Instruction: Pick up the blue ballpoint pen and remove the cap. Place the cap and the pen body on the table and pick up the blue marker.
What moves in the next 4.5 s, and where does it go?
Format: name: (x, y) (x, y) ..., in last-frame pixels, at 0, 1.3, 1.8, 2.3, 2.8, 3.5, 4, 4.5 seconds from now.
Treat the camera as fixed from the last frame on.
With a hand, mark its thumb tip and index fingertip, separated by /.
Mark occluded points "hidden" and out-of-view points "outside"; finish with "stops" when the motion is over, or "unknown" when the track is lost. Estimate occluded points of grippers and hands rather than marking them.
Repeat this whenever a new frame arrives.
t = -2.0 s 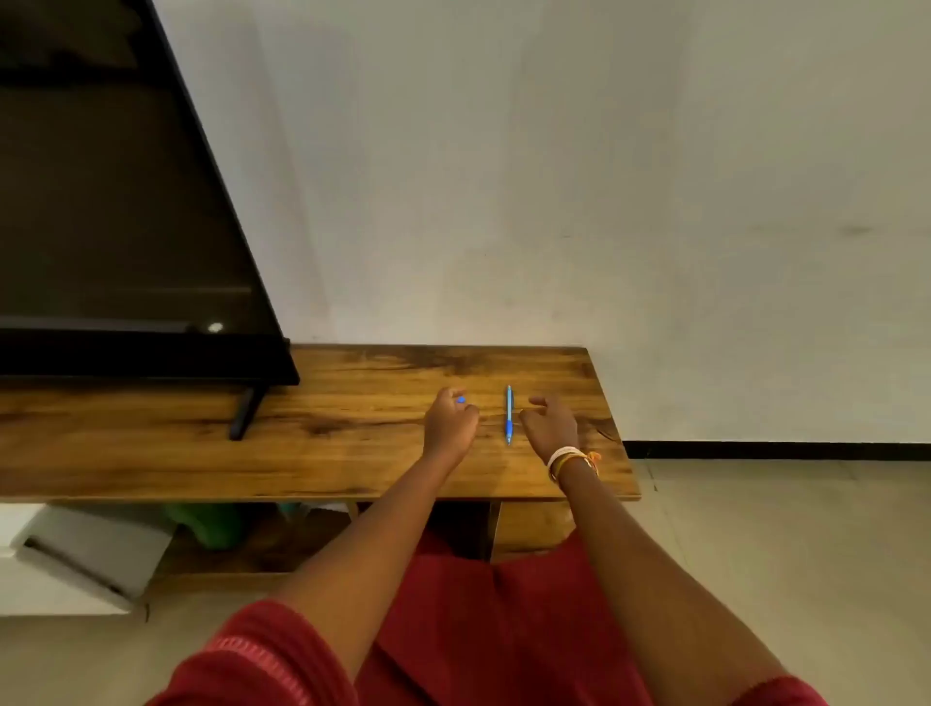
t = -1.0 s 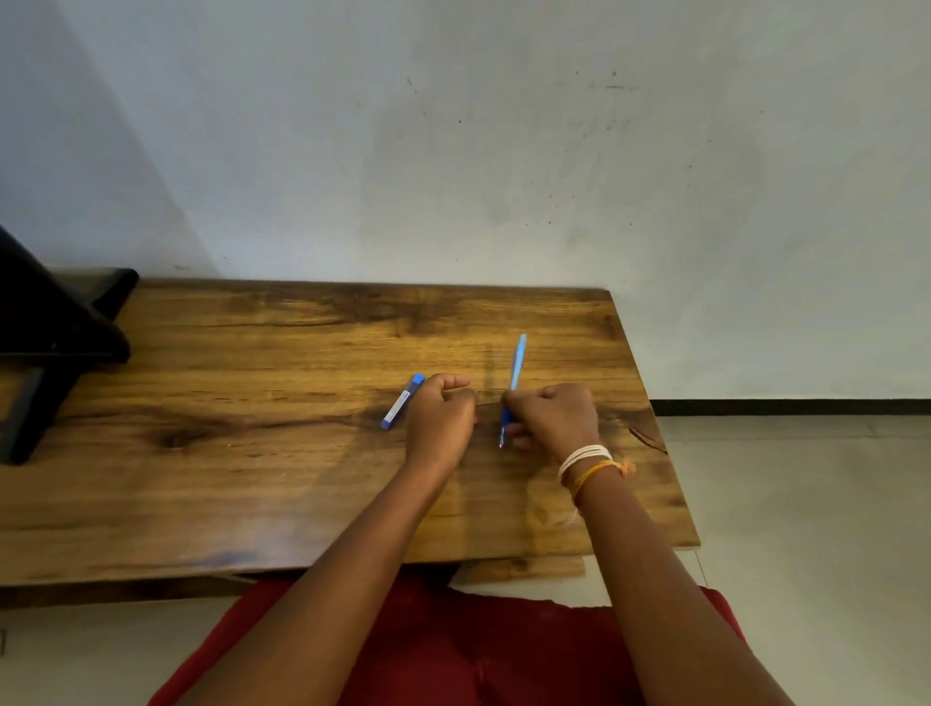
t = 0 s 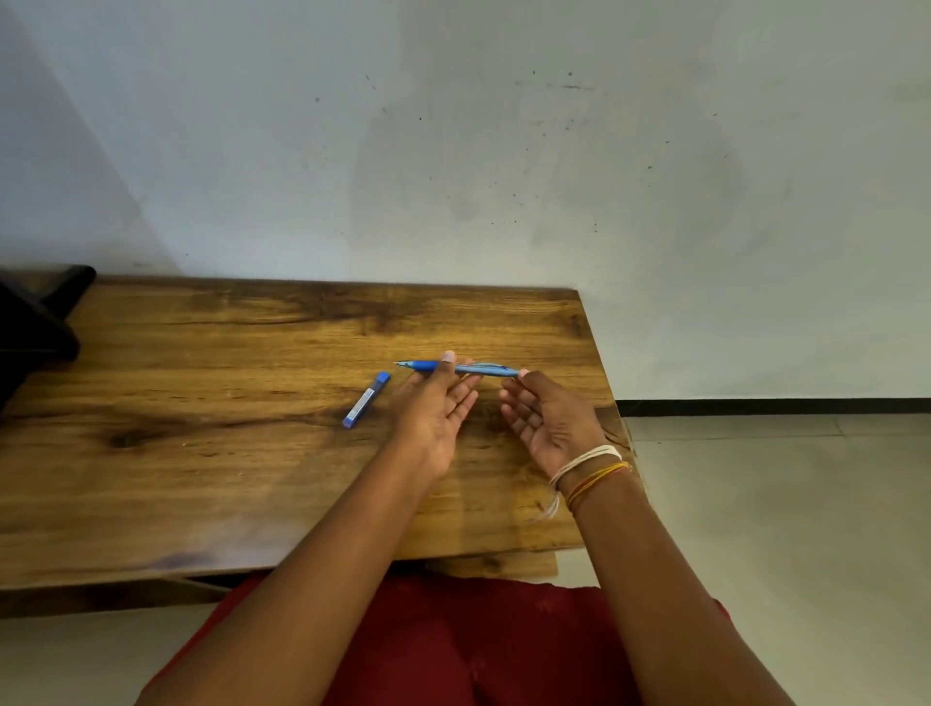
blue mechanical pencil (pen body): (460, 368) (440, 374) (430, 373) (435, 373) (430, 374) (462, 385) (467, 383) (475, 381)
translucent blue pen end cap: (519, 373) hidden (537, 410) stops
tiny white eraser plug: hidden (496, 386) (486, 385) (491, 387) (493, 386) (555, 402) hidden hidden
left hand: (455, 356)/(460, 357) (459, 362)/(462, 368) (449, 361)/(452, 367) (454, 360)/(458, 368) (449, 360)/(456, 367) (481, 376)/(477, 387) (479, 376)/(478, 386) (444, 364)/(442, 367)
right hand: (515, 373)/(508, 376) (535, 407)/(539, 404) (540, 399)/(540, 389) (493, 391)/(491, 386) (496, 384)/(497, 383) (557, 399)/(558, 396) (557, 387)/(553, 386) (487, 400)/(493, 394)

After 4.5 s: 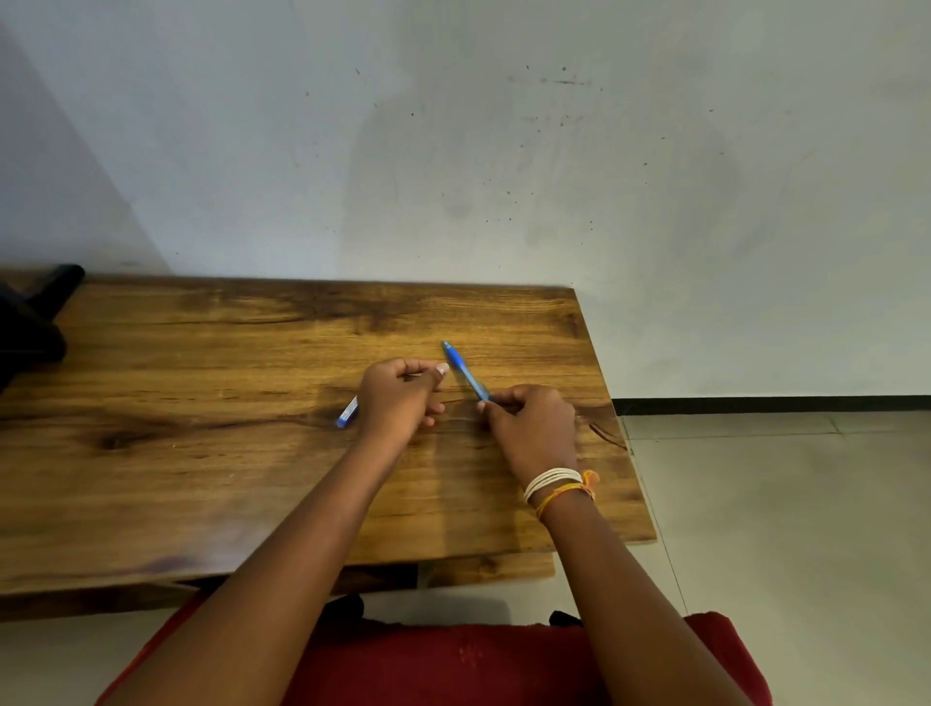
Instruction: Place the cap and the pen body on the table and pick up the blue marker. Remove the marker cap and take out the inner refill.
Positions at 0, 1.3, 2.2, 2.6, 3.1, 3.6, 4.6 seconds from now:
blue mechanical pencil (pen body): (471, 380) (348, 368) stops
blue refill tube with white label: (349, 412) (385, 388) (361, 372) (343, 373) (318, 373) (334, 370) (333, 372)
small square blue tube cap: hidden (422, 380) (409, 369) (402, 370) hidden hidden hidden
left hand: (440, 363)/(438, 366) (406, 386)/(402, 375) (387, 354)/(390, 364) (368, 356)/(374, 365) (351, 357)/(354, 365) (366, 354)/(365, 363) (361, 357)/(361, 363)
right hand: (484, 399)/(490, 393) (424, 380)/(425, 380) (409, 367)/(406, 372) (403, 366)/(399, 370) (410, 383)/(413, 387) (394, 374)/(380, 379) (393, 384)/(379, 379)

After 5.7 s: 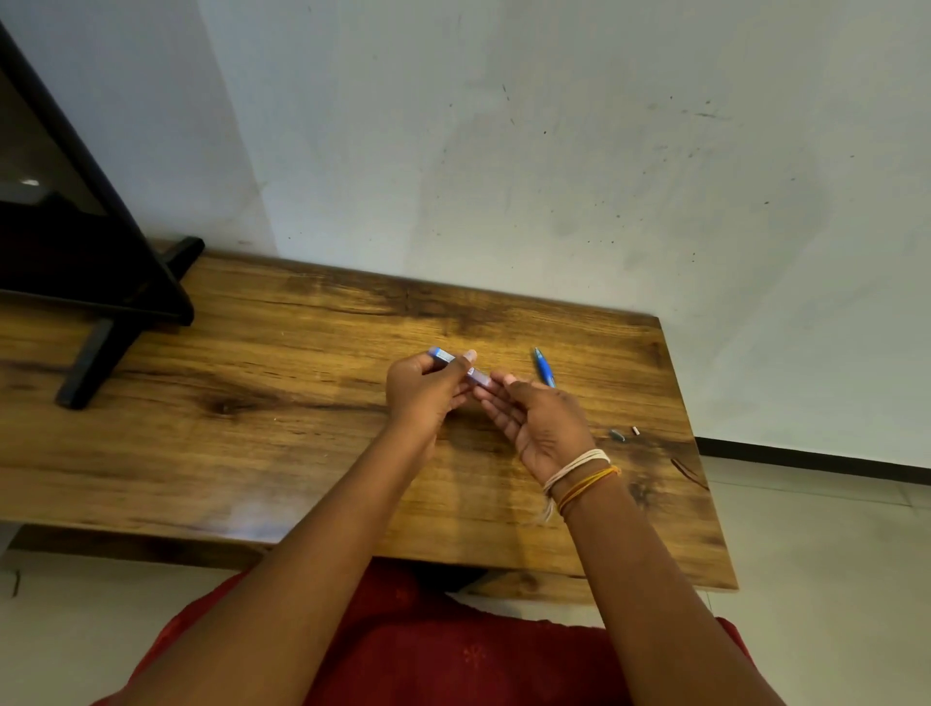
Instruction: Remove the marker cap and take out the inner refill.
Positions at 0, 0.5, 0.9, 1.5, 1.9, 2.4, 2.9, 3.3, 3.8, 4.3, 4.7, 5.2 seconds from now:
blue refill tube with white label: (461, 367) (462, 367) (460, 366) (470, 371) (493, 384) (485, 388) (486, 395) (473, 400) (465, 407) stops
left hand: (471, 352)/(469, 358) (472, 354)/(471, 360) (472, 352)/(470, 358) (480, 368)/(480, 369) (496, 388)/(492, 386) (493, 386)/(492, 384) (496, 388)/(505, 375) (494, 368)/(500, 380) (489, 367)/(492, 376) (484, 365)/(489, 374) stops
right hand: (501, 381)/(486, 377) (499, 385)/(486, 381) (490, 387)/(487, 378) (503, 365)/(506, 362) (529, 355)/(530, 349) (530, 357)/(534, 346) (525, 354)/(528, 343) (507, 357)/(513, 345) (494, 361)/(495, 366) (493, 364)/(490, 367) (534, 348)/(533, 355) (570, 351)/(568, 357)

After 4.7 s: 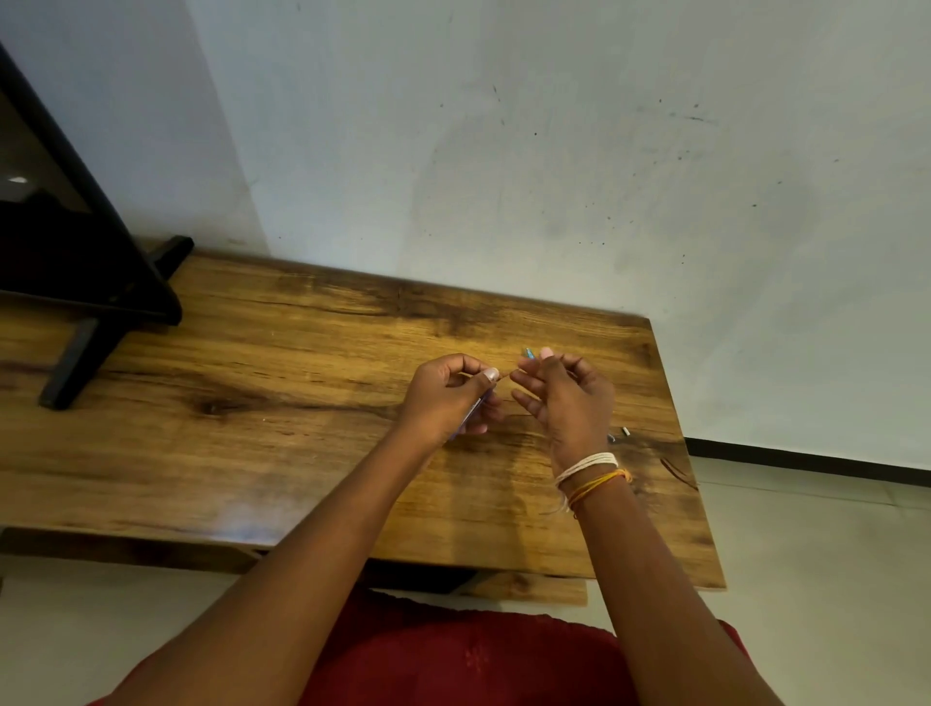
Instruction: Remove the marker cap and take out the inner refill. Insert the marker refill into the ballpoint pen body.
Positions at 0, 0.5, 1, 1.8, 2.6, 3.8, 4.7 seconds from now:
blue mechanical pencil (pen body): (529, 355) (529, 355) (529, 355) (529, 355) (560, 390) (517, 373) (510, 372)
blue refill tube with white label: (474, 408) (471, 410) (462, 405) hidden (432, 417) stops
left hand: (495, 371)/(497, 376) (490, 370)/(493, 372) (484, 378)/(480, 379) (490, 380)/(483, 384) (572, 408)/(550, 412) (555, 359)/(559, 367) (553, 361)/(558, 369)
right hand: (542, 349)/(542, 355) (577, 352)/(576, 358) (557, 362)/(554, 366) (579, 365)/(579, 371) (656, 391)/(654, 395) (625, 350)/(619, 350) (600, 350)/(598, 349)

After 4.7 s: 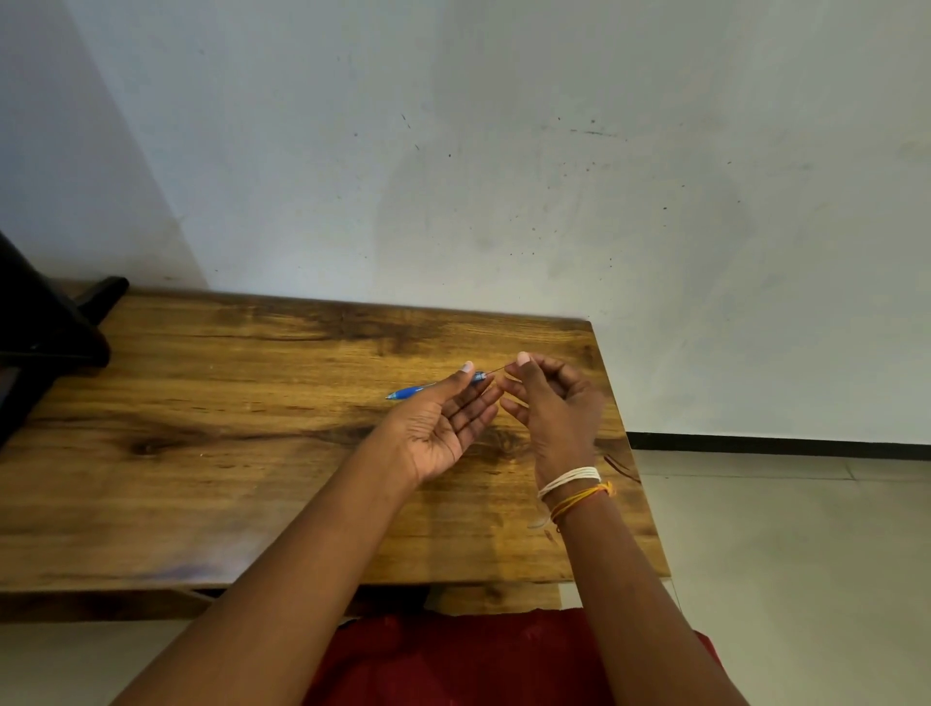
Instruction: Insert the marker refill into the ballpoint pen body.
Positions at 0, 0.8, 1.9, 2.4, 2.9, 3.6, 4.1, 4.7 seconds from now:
blue mechanical pencil (pen body): (435, 386) (436, 384) (415, 375) (423, 371) (420, 368) (435, 380) (443, 386) (427, 382)
tiny white eraser plug: hidden hidden hidden (475, 374) (479, 378) (492, 392) (494, 392) (485, 388)
left hand: (480, 371)/(489, 378) (477, 374)/(483, 377) (456, 364)/(459, 373) (464, 365)/(469, 371) (468, 369)/(469, 369) (482, 384)/(480, 382) (486, 386)/(487, 386) (473, 379)/(474, 379)
right hand: (523, 357)/(522, 356) (553, 399)/(548, 384) (509, 394)/(508, 390) (481, 379)/(478, 366) (485, 380)/(481, 368) (499, 393)/(504, 379) (542, 436)/(550, 432) (493, 396)/(488, 385)

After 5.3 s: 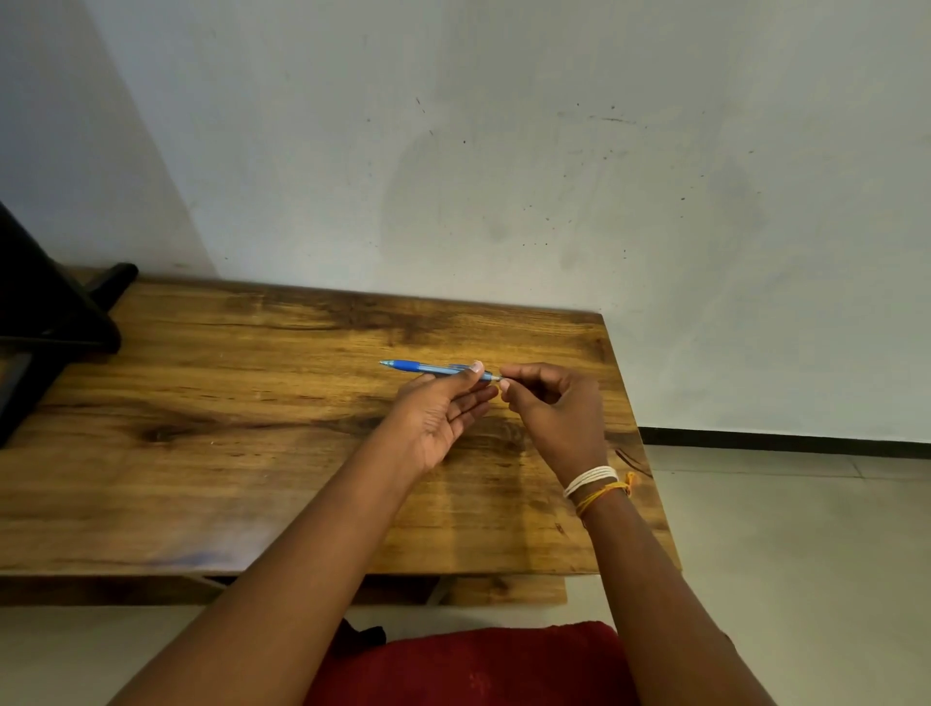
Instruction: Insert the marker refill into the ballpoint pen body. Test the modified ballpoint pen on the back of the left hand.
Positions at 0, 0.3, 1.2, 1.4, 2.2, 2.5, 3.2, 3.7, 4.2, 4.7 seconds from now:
blue mechanical pencil (pen body): (439, 370) (443, 372) (502, 366) (527, 367) (580, 397) (578, 396) (565, 391) (574, 395) stops
translucent blue pen end cap: (502, 378) (500, 381) (564, 351) (581, 347) (637, 363) (630, 361) (608, 344) (626, 356) (632, 364) (631, 366)
left hand: (486, 369)/(485, 369) (491, 376)/(491, 372) (499, 373)/(499, 376) (509, 387)/(506, 382) (465, 394)/(500, 440) (470, 399)/(504, 449) (477, 405)/(512, 456) stops
right hand: (504, 382)/(500, 368) (503, 384)/(501, 372) (552, 352)/(529, 346) (567, 346)/(542, 342) (644, 346)/(614, 392) (631, 344)/(612, 389) (608, 321)/(595, 379) (624, 338)/(608, 387) (632, 348)/(612, 391) (634, 350)/(613, 391)

